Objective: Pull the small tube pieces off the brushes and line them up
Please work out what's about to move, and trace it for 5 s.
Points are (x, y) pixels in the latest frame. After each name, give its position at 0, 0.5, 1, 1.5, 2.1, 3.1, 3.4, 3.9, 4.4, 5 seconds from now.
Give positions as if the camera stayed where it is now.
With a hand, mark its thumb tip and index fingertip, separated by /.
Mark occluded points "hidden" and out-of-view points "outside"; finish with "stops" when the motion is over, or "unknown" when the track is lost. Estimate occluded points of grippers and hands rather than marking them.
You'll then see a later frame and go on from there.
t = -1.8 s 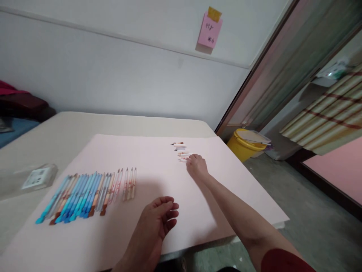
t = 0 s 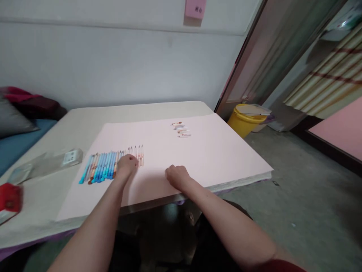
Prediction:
pale pink pen-like brush: (143, 155) (145, 154) (171, 156) (159, 164) (159, 162) (159, 163) (158, 163) (159, 162) stops
right hand: (170, 174)/(170, 174) (165, 172)/(165, 172) (170, 155)/(168, 155) (157, 158)/(157, 167) (158, 159)/(158, 167) (158, 159)/(158, 167) (157, 160)/(158, 168) (158, 162)/(159, 167) stops

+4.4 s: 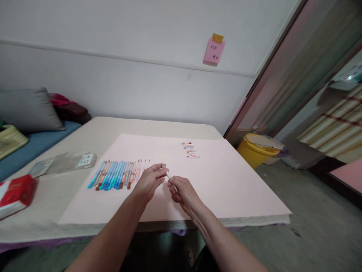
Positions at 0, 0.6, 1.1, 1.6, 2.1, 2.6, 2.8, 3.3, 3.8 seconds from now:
pale pink pen-like brush: (171, 180) (170, 178) (170, 179) (164, 177) (169, 181) (168, 180) (168, 179) (166, 179) (169, 178)
left hand: (167, 169)/(166, 167) (168, 170)/(169, 168) (167, 169)/(167, 170) (153, 162)/(151, 165) (160, 168)/(158, 170) (165, 170)/(164, 171) (165, 171)/(166, 169) (160, 167)/(160, 167) (164, 171)/(166, 168)

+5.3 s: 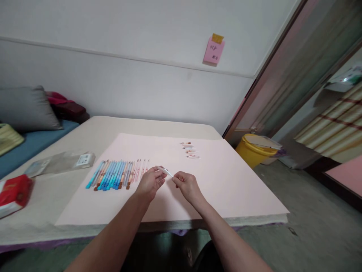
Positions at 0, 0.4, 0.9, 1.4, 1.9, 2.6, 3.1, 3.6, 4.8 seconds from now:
pale pink pen-like brush: (169, 174) (171, 175) (171, 176) (172, 179) (173, 180) (181, 180) (194, 168) (197, 162) (196, 161)
left hand: (163, 171)/(162, 169) (167, 174)/(167, 173) (169, 173)/(168, 175) (170, 174)/(167, 175) (170, 174)/(169, 175) (176, 174)/(174, 175) (177, 173)/(175, 173) (184, 172)/(183, 172) (185, 171)/(184, 171)
right hand: (174, 178)/(175, 184) (174, 179)/(172, 176) (174, 179)/(172, 177) (172, 181)/(170, 179) (175, 181)/(174, 182) (182, 179)/(182, 180) (198, 169)/(199, 169) (200, 162)/(202, 162) (194, 161)/(196, 162)

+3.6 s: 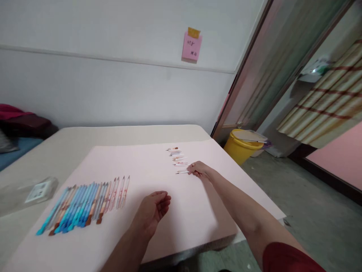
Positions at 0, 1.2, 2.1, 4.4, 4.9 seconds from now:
pale pink pen-like brush: (126, 192) (126, 192) (126, 192) (143, 186) (158, 197)
left hand: (166, 194)/(166, 193) (167, 193)/(166, 192) (162, 193)/(161, 193) (142, 198)/(140, 202) (150, 206)/(149, 208)
right hand: (188, 171)/(190, 171) (182, 170)/(183, 172) (182, 182)/(182, 179) (155, 201)/(152, 200) (154, 200)/(153, 199)

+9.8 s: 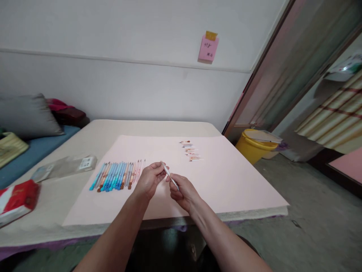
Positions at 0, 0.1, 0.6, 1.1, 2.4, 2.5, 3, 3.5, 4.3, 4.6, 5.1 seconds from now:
pale pink pen-like brush: (171, 177) (171, 178) (170, 177) (170, 176) (168, 179) (167, 178) (163, 175) (167, 175) stops
left hand: (165, 165)/(165, 165) (165, 165)/(163, 167) (166, 166)/(165, 168) (166, 167)/(166, 165) (162, 163)/(159, 166) (161, 162)/(158, 166) (152, 162)/(150, 164) (159, 166)/(158, 168) (156, 165)/(155, 166) (152, 165)/(152, 165) (161, 166)/(159, 168)
right hand: (170, 174)/(169, 180) (170, 175)/(169, 180) (170, 176)/(169, 180) (171, 177)/(170, 180) (170, 175)/(167, 181) (169, 179)/(167, 182) (170, 181)/(168, 185) (175, 179)/(174, 183) (174, 171)/(170, 180) (176, 168)/(174, 176) (170, 177)/(170, 177)

